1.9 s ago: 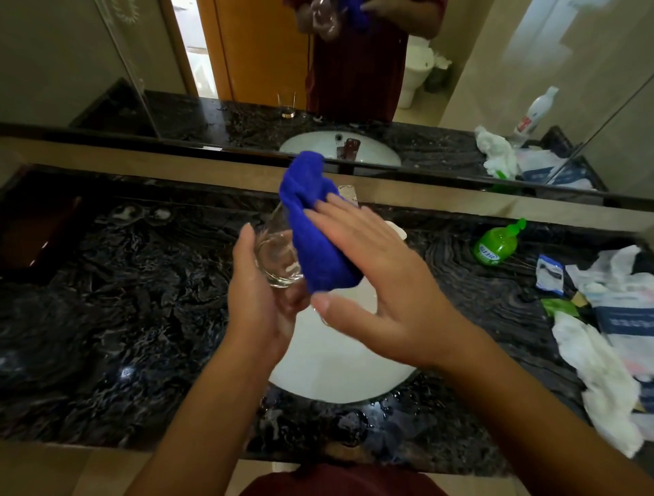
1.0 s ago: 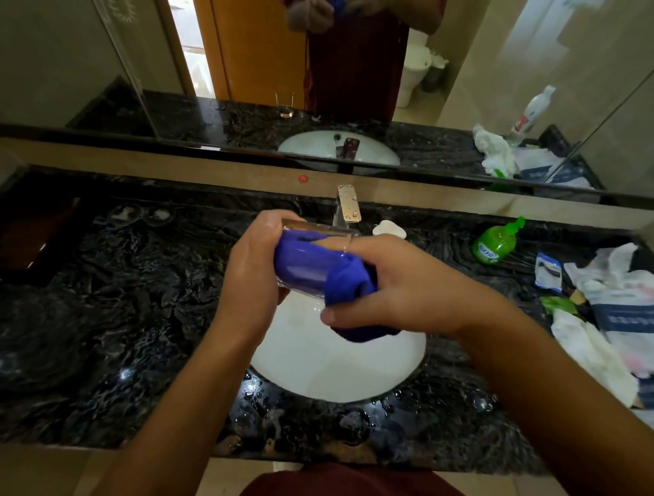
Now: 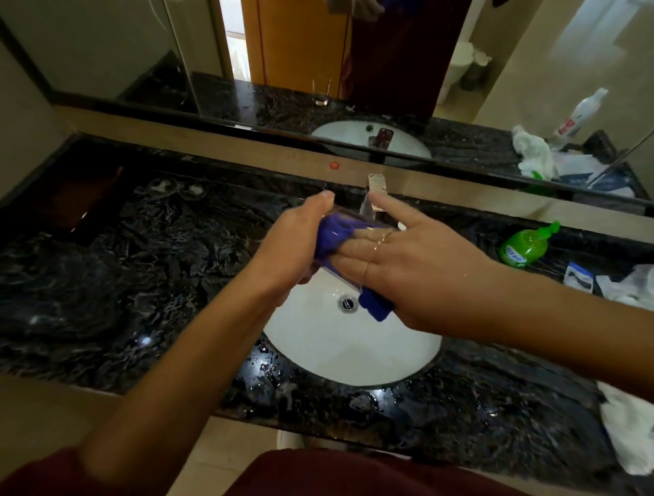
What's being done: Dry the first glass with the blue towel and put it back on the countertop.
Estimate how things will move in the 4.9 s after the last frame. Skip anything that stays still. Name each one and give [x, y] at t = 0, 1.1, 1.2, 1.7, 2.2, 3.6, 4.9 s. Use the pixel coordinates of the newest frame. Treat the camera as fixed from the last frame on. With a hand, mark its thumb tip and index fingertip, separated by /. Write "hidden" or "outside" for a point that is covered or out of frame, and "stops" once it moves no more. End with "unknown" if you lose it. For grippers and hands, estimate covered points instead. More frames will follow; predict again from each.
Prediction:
blue towel: [342, 245] [393, 263] [387, 254] [399, 249] [379, 220] [386, 250] [385, 215]
clear drinking glass: [349, 243] [345, 246] [345, 239] [383, 258] [345, 225] [362, 257] [365, 223]
left hand: [328, 188]/[347, 234] [336, 198]/[368, 225] [333, 200]/[364, 227] [351, 214]/[372, 232] [319, 188]/[346, 218] [365, 212]/[391, 247] [338, 183]/[373, 209]
right hand: [383, 279]/[329, 260] [378, 294]/[381, 223] [411, 258]/[396, 204] [383, 250]/[446, 218] [419, 247]/[406, 198] [407, 267]/[393, 220] [448, 253]/[420, 222]

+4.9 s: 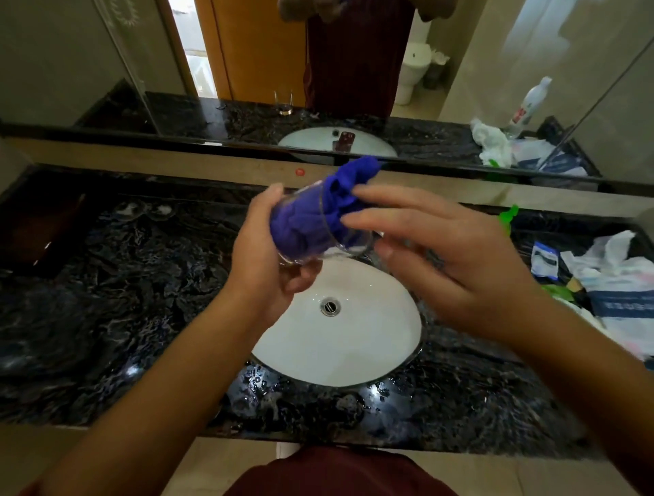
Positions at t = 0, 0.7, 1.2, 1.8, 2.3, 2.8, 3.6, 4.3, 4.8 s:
blue towel: [322, 213] [347, 266] [342, 245] [370, 241] [354, 234] [366, 259] [417, 253] [383, 220] [337, 238]
clear drinking glass: [315, 223] [339, 259] [336, 243] [364, 237] [342, 239] [370, 251] [319, 223] [378, 235] [325, 294]
left hand: [283, 187]/[323, 209] [314, 221]/[332, 210] [319, 194]/[353, 224] [342, 200]/[347, 187] [312, 185]/[345, 218] [349, 222]/[351, 201] [269, 196]/[317, 205] [346, 223]/[334, 181] [319, 252]/[323, 265]
right hand: [384, 242]/[355, 216] [354, 244]/[352, 279] [380, 253]/[355, 216] [372, 233]/[394, 255] [371, 260]/[395, 209] [370, 224]/[367, 263] [432, 199]/[428, 210] [400, 205]/[362, 201] [312, 246]/[316, 241]

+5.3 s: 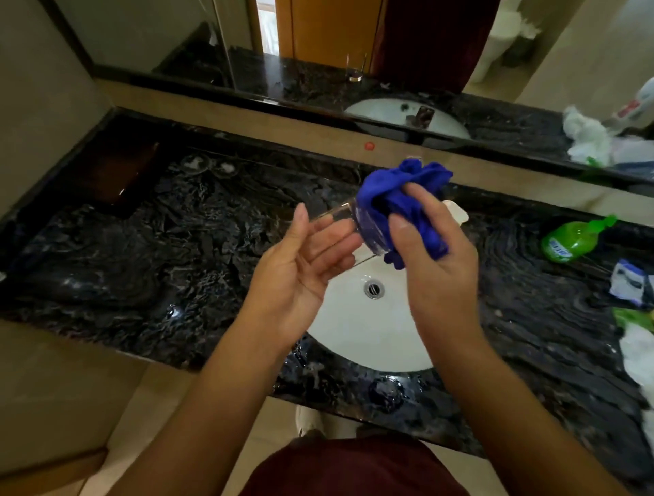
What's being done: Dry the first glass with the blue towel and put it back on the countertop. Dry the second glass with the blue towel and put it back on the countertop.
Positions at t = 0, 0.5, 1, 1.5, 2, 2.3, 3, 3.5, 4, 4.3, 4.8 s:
blue towel: [401, 205] [365, 279] [309, 288] [260, 278] [241, 279] [247, 285] [254, 284] [287, 284] [327, 314] [343, 325] [378, 324]
clear drinking glass: [347, 233] [305, 238] [187, 328] [110, 308] [126, 302] [130, 305] [131, 307] [132, 320] stops
clear drinking glass: hidden hidden hidden [255, 361] [255, 361] [255, 361] [255, 361] [255, 361] [255, 361] [255, 361] [270, 334]
left hand: [306, 210]/[337, 221] [267, 245]/[286, 237] [193, 328]/[189, 324] [131, 312]/[127, 309] [143, 308]/[135, 302] [146, 310]/[138, 305] [151, 316]/[139, 310] [214, 332]/[206, 300] [262, 393]/[254, 350] [262, 376]/[255, 332] [288, 345]/[274, 304]
right hand: [396, 216]/[400, 185] [362, 265]/[362, 246] [311, 276]/[305, 248] [263, 275]/[266, 236] [247, 274]/[241, 250] [253, 279]/[248, 256] [256, 278]/[254, 255] [289, 277]/[288, 253] [329, 303]/[329, 284] [345, 314]/[345, 292] [383, 310]/[383, 290]

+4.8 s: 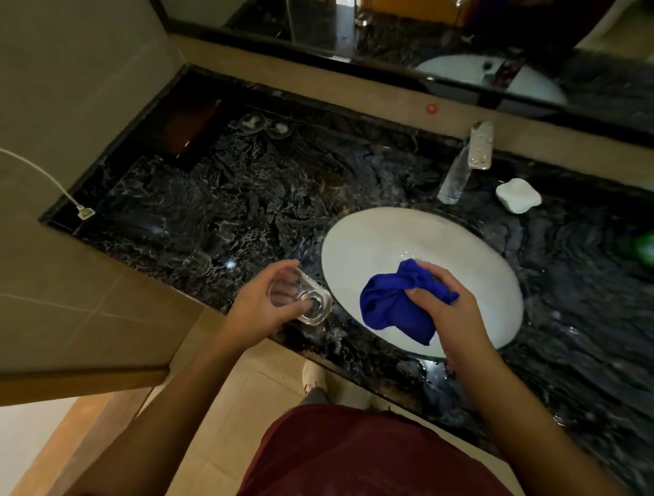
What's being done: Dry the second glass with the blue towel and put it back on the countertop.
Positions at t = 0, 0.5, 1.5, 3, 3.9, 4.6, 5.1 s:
blue towel: [402, 301] [475, 314] [498, 257] [507, 227] [515, 156] [453, 224] [490, 155]
clear drinking glass: [300, 296] [405, 276] [452, 255] [483, 230] [456, 206] [464, 198] [439, 172]
left hand: [308, 306]/[299, 265] [428, 289]/[419, 230] [430, 222]/[445, 247] [446, 190]/[473, 198] [435, 162]/[478, 176] [410, 155]/[444, 168] [399, 120]/[455, 136]
right hand: [409, 288]/[412, 267] [506, 282]/[470, 260] [477, 255]/[515, 202] [547, 186]/[507, 175] [518, 162]/[526, 110] [486, 179]/[450, 176] [475, 169]/[497, 113]

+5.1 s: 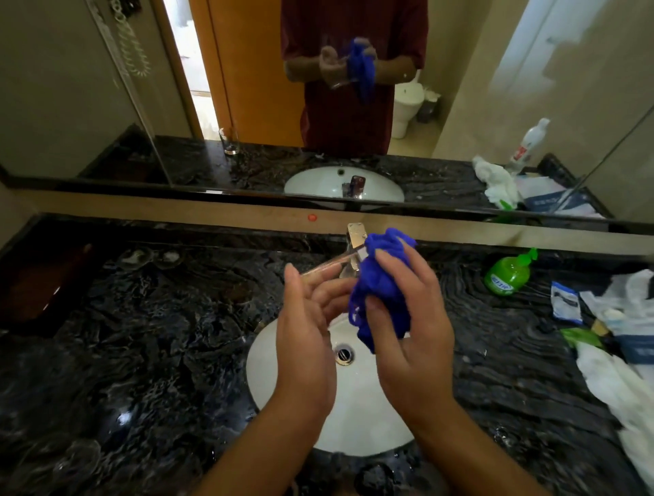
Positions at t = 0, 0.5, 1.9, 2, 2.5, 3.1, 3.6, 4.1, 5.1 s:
blue towel: [378, 284] [375, 313] [355, 309] [370, 343] [390, 319] [400, 292] [372, 297] [398, 313] [428, 401]
clear drinking glass: [339, 278] [362, 337] [360, 321] [362, 331] [373, 287] [379, 304] [371, 314] [374, 294] [421, 380]
left hand: [299, 271]/[346, 265] [337, 284]/[372, 286] [320, 279]/[374, 286] [306, 277]/[369, 284] [334, 270]/[376, 281] [360, 296]/[392, 281] [330, 286]/[387, 286] [344, 287]/[385, 281] [411, 317]/[425, 352]
right hand: [371, 295]/[372, 255] [349, 272]/[330, 263] [346, 318]/[336, 287] [349, 309]/[336, 291] [411, 271]/[370, 275] [399, 301]/[400, 267] [356, 309]/[352, 295] [424, 267]/[376, 270] [393, 314]/[389, 324]

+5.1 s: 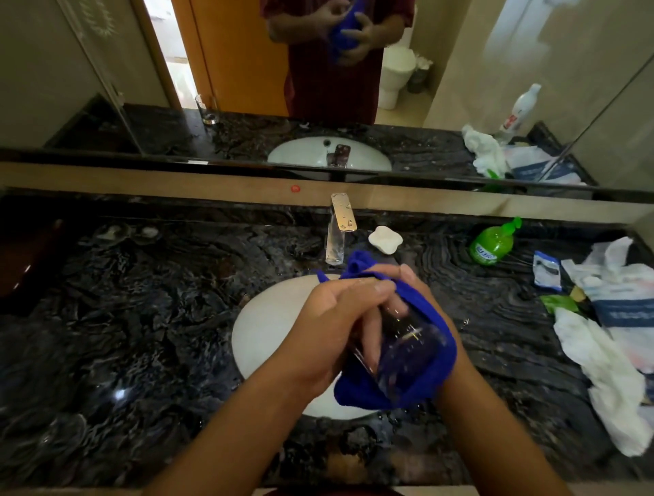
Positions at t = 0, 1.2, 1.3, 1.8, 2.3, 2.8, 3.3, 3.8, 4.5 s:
blue towel: [404, 363] [425, 282] [426, 266] [342, 298] [366, 346] [350, 315] [360, 301] [343, 295] [333, 287]
clear drinking glass: [396, 343] [340, 335] [345, 337] [319, 325] [331, 322] [338, 312] [347, 294] [339, 297] [326, 288]
left hand: [387, 280]/[400, 315] [318, 305]/[351, 330] [323, 307]/[357, 332] [303, 287]/[328, 301] [304, 280]/[338, 298] [309, 271]/[330, 294] [314, 271]/[323, 251] [300, 267]/[322, 258] [296, 261]/[314, 256]
right hand: [371, 279]/[367, 290] [448, 216]/[430, 216] [459, 212]/[452, 206] [357, 326]/[338, 276] [349, 317]/[341, 306] [368, 320]/[364, 296] [372, 274]/[359, 309] [340, 296]/[330, 297] [360, 275]/[349, 295]

